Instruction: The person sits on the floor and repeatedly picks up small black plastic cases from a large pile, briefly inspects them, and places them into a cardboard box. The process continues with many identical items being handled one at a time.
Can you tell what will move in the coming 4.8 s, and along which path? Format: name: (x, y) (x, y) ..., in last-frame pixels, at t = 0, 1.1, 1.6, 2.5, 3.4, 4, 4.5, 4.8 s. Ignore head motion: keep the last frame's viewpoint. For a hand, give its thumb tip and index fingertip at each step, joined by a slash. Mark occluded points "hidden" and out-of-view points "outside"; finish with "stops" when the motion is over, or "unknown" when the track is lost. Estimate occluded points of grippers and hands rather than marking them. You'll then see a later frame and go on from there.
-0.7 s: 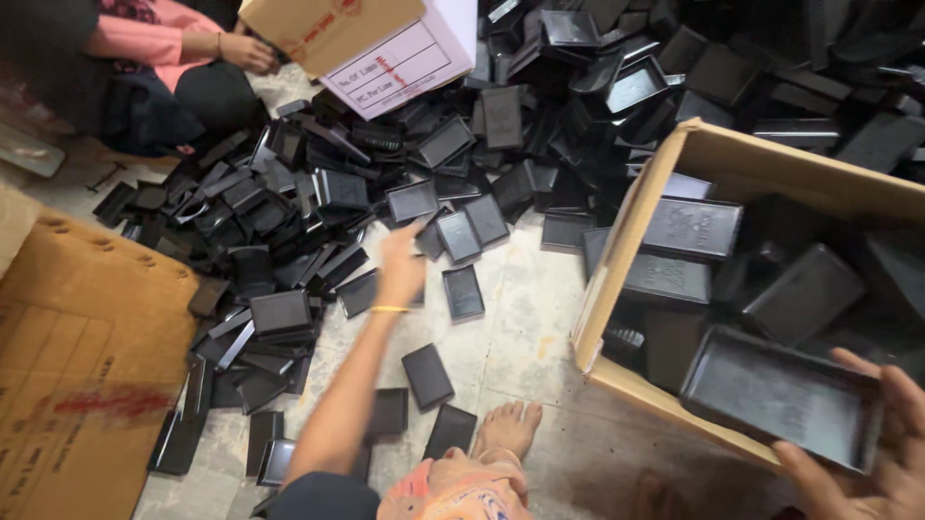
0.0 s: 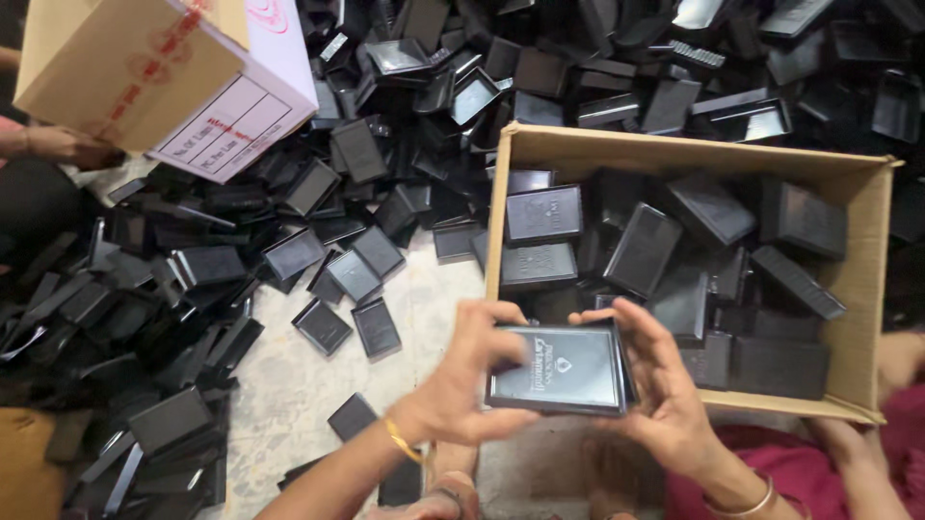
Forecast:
black ribbed plastic case base: (575, 367) (744, 211) (744, 209) stops
black ribbed plastic case base: hidden hidden (249, 342) (675, 330) (641, 365) (620, 367) (602, 359) (704, 203)
black plastic case lid: (322, 326) (322, 326) (322, 326) (346, 318) (571, 409) (575, 378) (601, 337) hidden
left hand: (513, 412)/(502, 348) (440, 312)/(419, 279) (254, 344)/(242, 329) (390, 329)/(364, 293) (577, 460)/(590, 358) (600, 451)/(582, 349) (568, 379)/(570, 329) (464, 327)/(444, 289)
right hand: (594, 420)/(621, 302) (729, 309)/(767, 272) (665, 342)/(697, 291) (643, 367)/(650, 321) (659, 370)/(631, 307) (610, 428)/(618, 327) (630, 377)/(638, 313) (682, 308)/(773, 232)

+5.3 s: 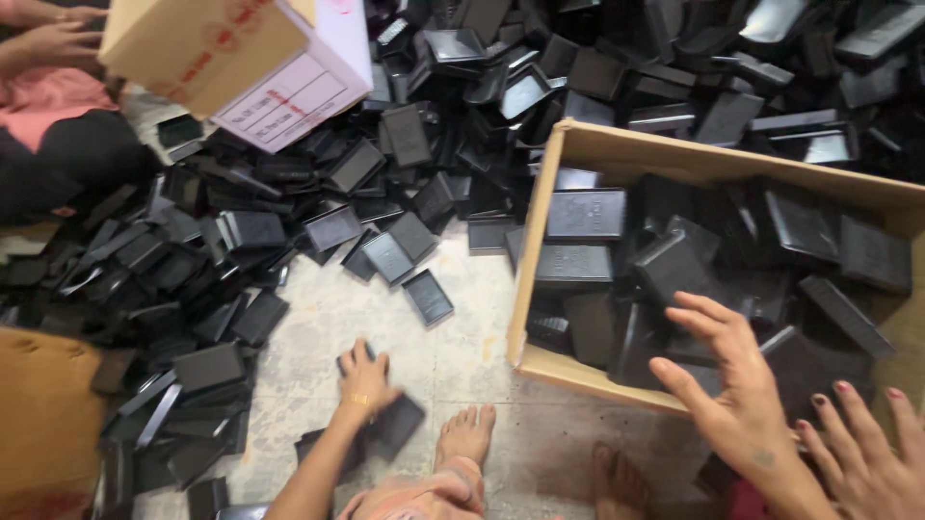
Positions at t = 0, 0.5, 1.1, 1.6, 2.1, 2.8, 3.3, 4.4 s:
black plastic case lid: (357, 363) (426, 348) (426, 348) (426, 348) (426, 348) (426, 348) (426, 348) (422, 330)
black ribbed plastic case base: (393, 425) (619, 375) (668, 318) (673, 344) (621, 379) (665, 366) (634, 370) (654, 305)
black plastic case lid: (260, 318) (260, 318) (265, 315) (390, 317) stops
black plastic case lid: hidden hidden hidden (301, 326) (560, 332) (608, 358) (622, 352) hidden
left hand: (398, 391)/(388, 361) (601, 414)/(593, 345) (314, 343)/(276, 315) (349, 335)/(317, 306) (504, 320)/(508, 313) (603, 413)/(628, 352) (573, 378)/(587, 332) (430, 362)/(438, 316)
right hand: (659, 369)/(679, 314) (637, 386)/(658, 296) (701, 357)/(690, 306) (687, 368)/(722, 300) (634, 416)/(653, 308) (621, 422)/(669, 314) (652, 386)/(653, 338) (637, 357)/(652, 310)

